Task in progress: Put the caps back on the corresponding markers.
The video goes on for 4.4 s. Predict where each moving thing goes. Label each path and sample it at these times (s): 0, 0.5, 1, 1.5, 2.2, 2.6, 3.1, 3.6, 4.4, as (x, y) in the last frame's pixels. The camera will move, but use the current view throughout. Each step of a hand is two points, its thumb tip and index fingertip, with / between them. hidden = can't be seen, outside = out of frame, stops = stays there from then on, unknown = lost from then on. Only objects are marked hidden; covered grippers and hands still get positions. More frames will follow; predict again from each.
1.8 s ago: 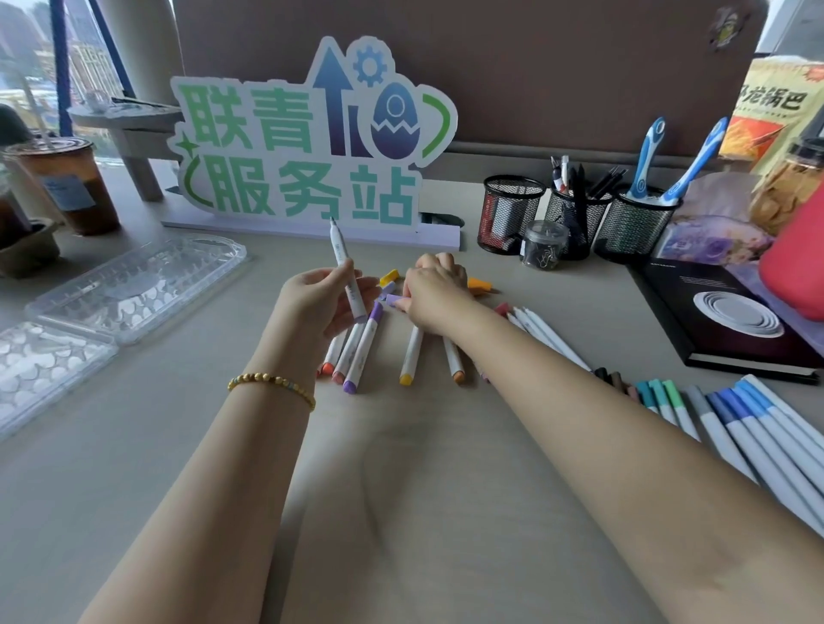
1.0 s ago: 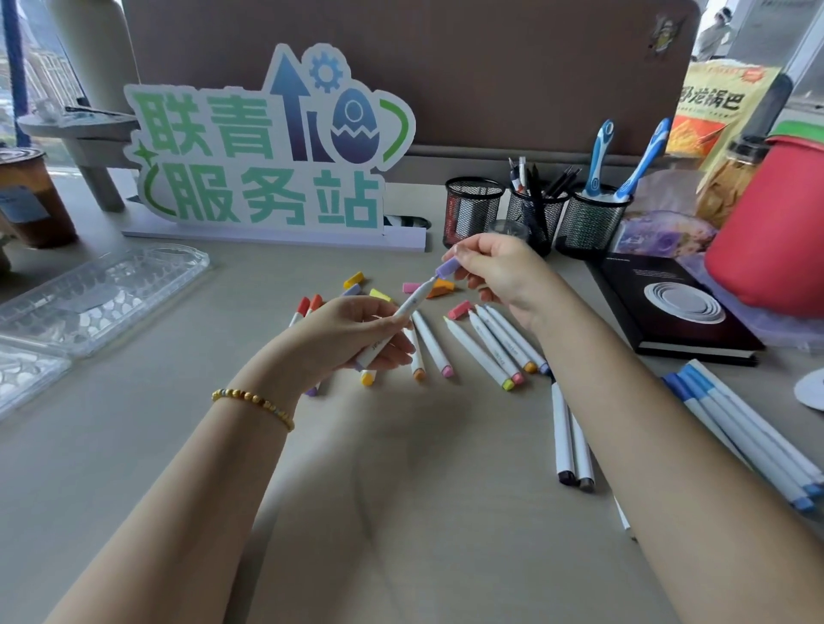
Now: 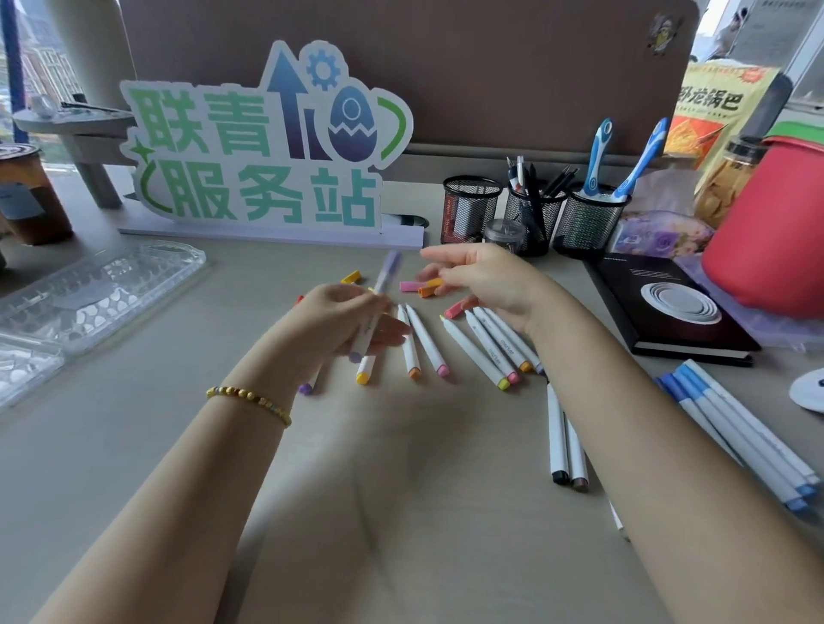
white marker with lavender end: (372, 313) (352, 342) (359, 358) (357, 367) (367, 305) (366, 313) (342, 340) (333, 369) (333, 369)
lavender cap: (391, 261) (358, 292) (360, 317) (366, 325) (355, 253) (366, 259) (350, 300) (356, 307) (365, 318)
white marker with periwinkle end: (518, 342) (518, 342) (514, 341) (506, 322) (415, 292) (421, 328) (407, 345) (382, 281) (298, 264)
left hand: (387, 295)/(396, 314) (357, 315)/(343, 348) (363, 328)/(337, 348) (368, 338)/(342, 352) (371, 281)/(379, 301) (377, 292)/(378, 307) (355, 313)/(348, 330) (385, 298)/(393, 312) (303, 265)/(323, 281)
right hand: (448, 277)/(415, 255) (506, 297)/(498, 305) (504, 330)/(528, 330) (502, 310)/(526, 313) (412, 279)/(419, 295) (415, 317)/(425, 329) (403, 330)/(411, 347) (383, 275)/(389, 286) (348, 286)/(357, 282)

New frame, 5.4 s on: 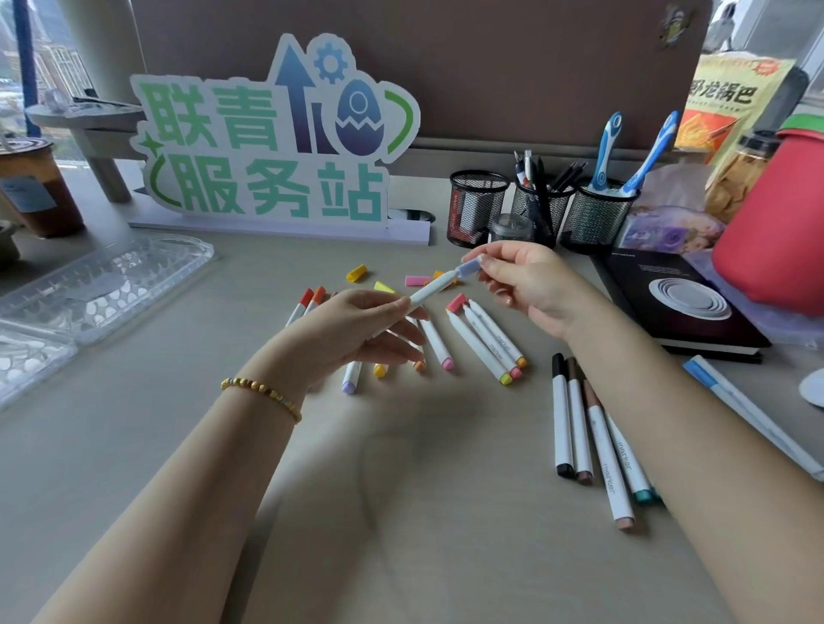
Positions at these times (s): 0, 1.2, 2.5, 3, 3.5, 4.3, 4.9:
white marker with periwinkle end: (422, 295) (372, 331) hidden (344, 366) stops
periwinkle blue cap: (469, 268) (382, 286) hidden hidden hidden hidden hidden
white marker with ochre end: (417, 352) (417, 352) (426, 327) (374, 252) (412, 272) (427, 298) (377, 290)
ochre cap: (435, 284) (435, 284) (435, 284) (433, 285) (467, 254) (453, 268) (390, 251)
white marker with golden yellow end: (381, 368) (381, 368) (408, 314) (410, 348) stops
left hand: (412, 301)/(432, 319) (374, 301)/(363, 338) (428, 334)/(402, 330) (368, 270)/(378, 289) (406, 288)/(416, 306) (423, 298)/(438, 317) (382, 276)/(384, 282)
right hand: (478, 263)/(465, 263) (461, 275)/(439, 261) (483, 296)/(480, 298) (428, 279)/(430, 276) (469, 247)/(467, 252) (459, 245)/(440, 250) (478, 242)/(466, 239)

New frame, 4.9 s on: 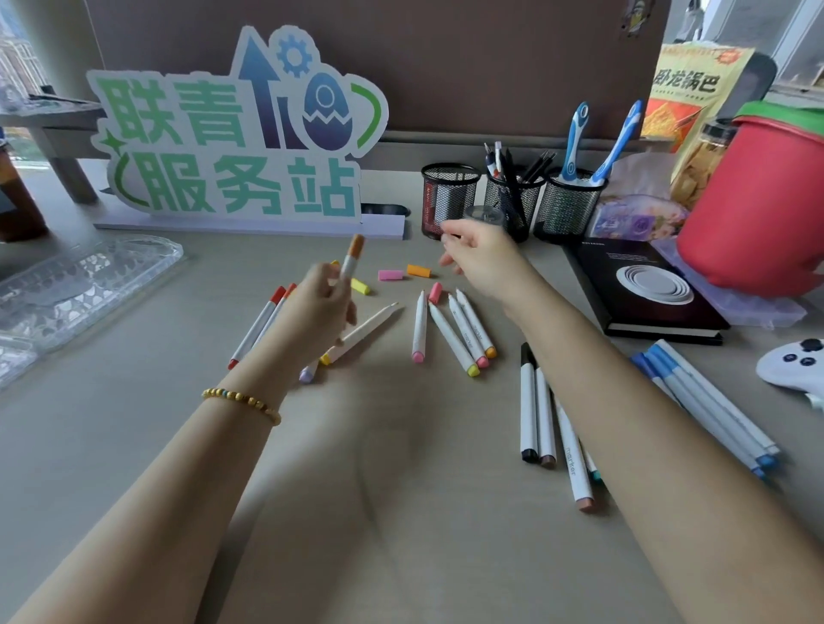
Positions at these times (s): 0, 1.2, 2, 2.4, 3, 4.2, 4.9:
white marker with ochre end: (342, 286) (339, 344) stops
ochre cap: (355, 246) hidden hidden hidden hidden (345, 298) (345, 298)
white marker with orange end: (475, 323) (478, 320) (381, 277) (330, 266) (325, 265) (425, 304) (408, 289)
bright orange cap: (418, 272) (418, 272) (418, 272) (418, 272) (414, 246) (460, 238) (425, 244)
left hand: (349, 271)/(353, 277) (344, 289)/(350, 297) (380, 283)/(389, 294) (345, 270)/(354, 276) (338, 274)/(345, 278) (426, 304)/(449, 312) (411, 290)/(432, 302)
right hand: (445, 235)/(434, 232) (468, 310)/(484, 318) (399, 269)/(401, 279) (427, 263)/(428, 258) (413, 246)/(419, 249) (466, 218)/(446, 223) (455, 270)/(410, 230)

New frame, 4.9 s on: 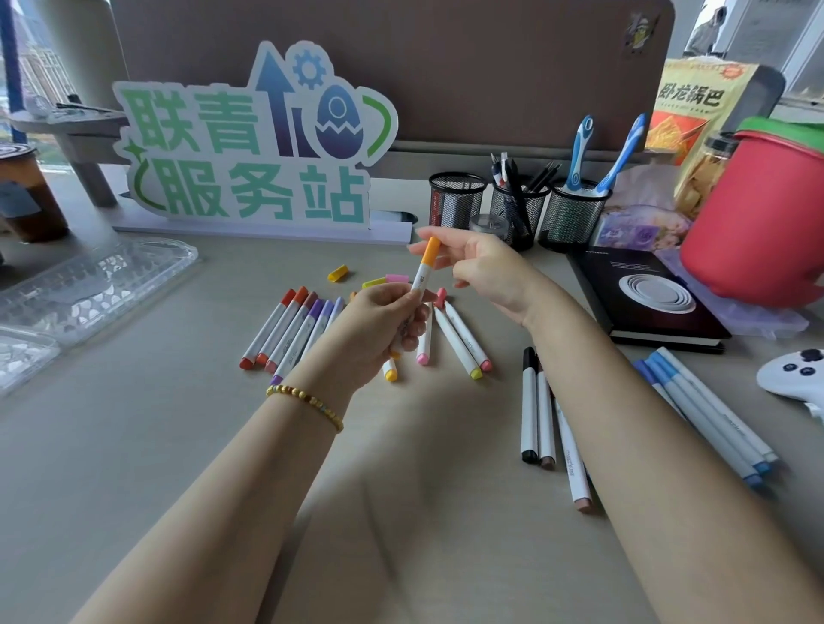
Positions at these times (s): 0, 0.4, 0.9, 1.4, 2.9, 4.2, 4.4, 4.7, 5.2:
white marker with orange end: (415, 292) (375, 314) hidden hidden hidden hidden (349, 359) stops
bright orange cap: (431, 250) (382, 261) hidden hidden (363, 308) stops
white marker with golden yellow end: (389, 368) (389, 368) (384, 342) (355, 320) (415, 314) (407, 320) (379, 310) (385, 348) hidden
golden yellow cap: (337, 274) (337, 274) (337, 274) (337, 274) (474, 245) (425, 267) (385, 265) (390, 306) (389, 308)
left hand: (417, 294)/(437, 306) (381, 279)/(379, 319) (381, 310)/(357, 309) (369, 285)/(356, 316) (436, 303)/(449, 317) (422, 299)/(431, 315) (389, 284)/(392, 299) (392, 321)/(390, 299) (405, 305)/(387, 299)
right hand: (460, 275)/(418, 236) (461, 275)/(431, 246) (465, 286)/(434, 274) (439, 270)/(420, 264) (482, 232)/(464, 242) (432, 250)/(412, 249) (441, 251)/(429, 233) (469, 274)/(461, 261) (455, 302)/(459, 304)

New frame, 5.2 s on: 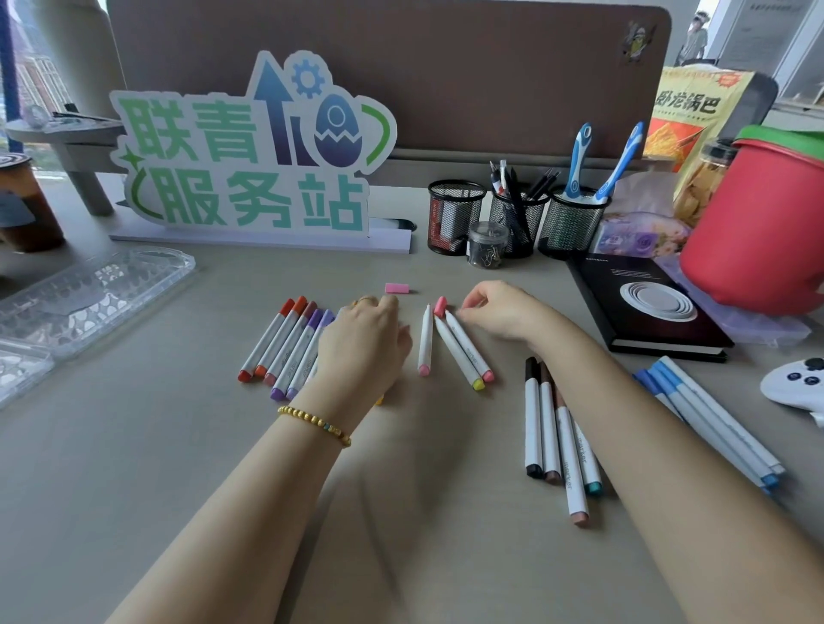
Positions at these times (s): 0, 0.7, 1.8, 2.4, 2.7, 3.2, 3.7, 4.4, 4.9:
white marker with lemon yellow end: (458, 354) (458, 354) (458, 354) (458, 354) (458, 354) (474, 353) (430, 293) (314, 275) (330, 275)
white marker with pink end: (425, 341) (424, 345) (347, 278) (402, 316) (427, 360) stops
coral pink cap: (440, 306) (440, 306) (438, 311) (465, 302) (477, 320) stops
left hand: (405, 315)/(387, 309) (429, 347)/(396, 366) (357, 275)/(371, 294) (406, 309)/(406, 326) (441, 331)/(414, 324) (370, 297)/(363, 307) (416, 291)/(425, 307) (333, 277)/(338, 287) (348, 282)/(349, 289)
right hand: (455, 311)/(460, 313) (461, 337)/(479, 340) (429, 308)/(444, 308) (457, 293)/(471, 308) (462, 308)/(477, 312) (453, 332)/(471, 331) (443, 267)/(441, 283) (398, 289)/(391, 278) (388, 306)/(389, 304)

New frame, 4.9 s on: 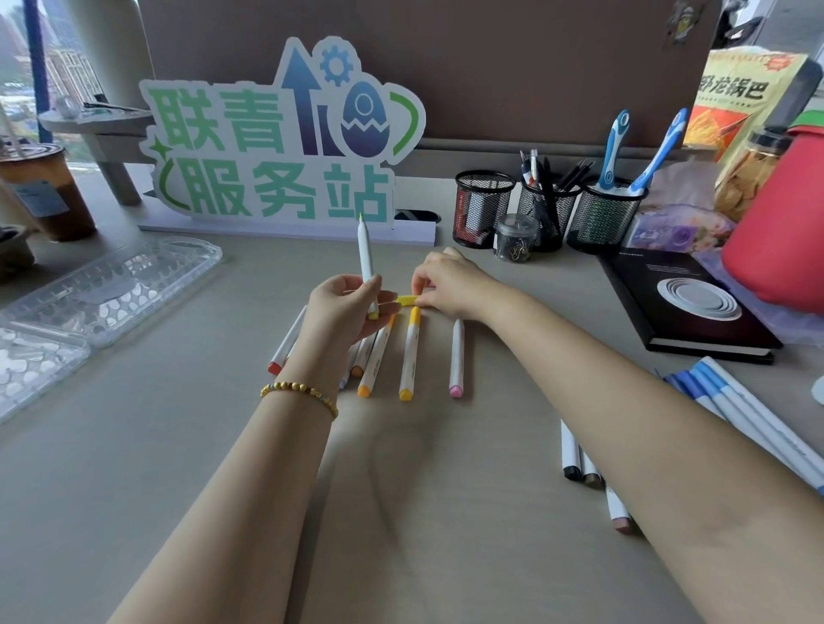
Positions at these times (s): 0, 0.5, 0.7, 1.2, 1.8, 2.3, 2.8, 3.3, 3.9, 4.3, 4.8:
white marker with lemon yellow end: (367, 268) (423, 273) (436, 272) (463, 282) (455, 315) (466, 320) (444, 363) (441, 375) (437, 392) stops
lemon yellow cap: (407, 301) (476, 237) (503, 236) (508, 250) (475, 256) (465, 261) (440, 317) hidden hidden hidden hidden
white marker with coral pink end: (529, 344) (529, 344) (529, 344) (529, 344) (529, 344) (529, 344) (529, 344) (539, 343) (533, 305) (509, 275) (470, 274)
left hand: (378, 275)/(378, 282) (414, 286)/(415, 290) (418, 286)/(424, 287) (435, 298)/(448, 295) (446, 300)/(473, 312) (461, 298)/(481, 314) (433, 323)/(412, 352) (471, 324)/(437, 330) (451, 312)/(435, 323) (468, 289)/(482, 309) (443, 288)/(456, 295)
right hand: (415, 299)/(416, 298) (478, 249)/(490, 239) (510, 240)/(516, 231) (512, 247)/(515, 237) (496, 259)/(470, 232) (504, 282)/(455, 246) (533, 268)/(498, 259) (506, 321)/(532, 334) (504, 308)/(518, 318) (467, 281)/(471, 289) (490, 314)/(509, 312)

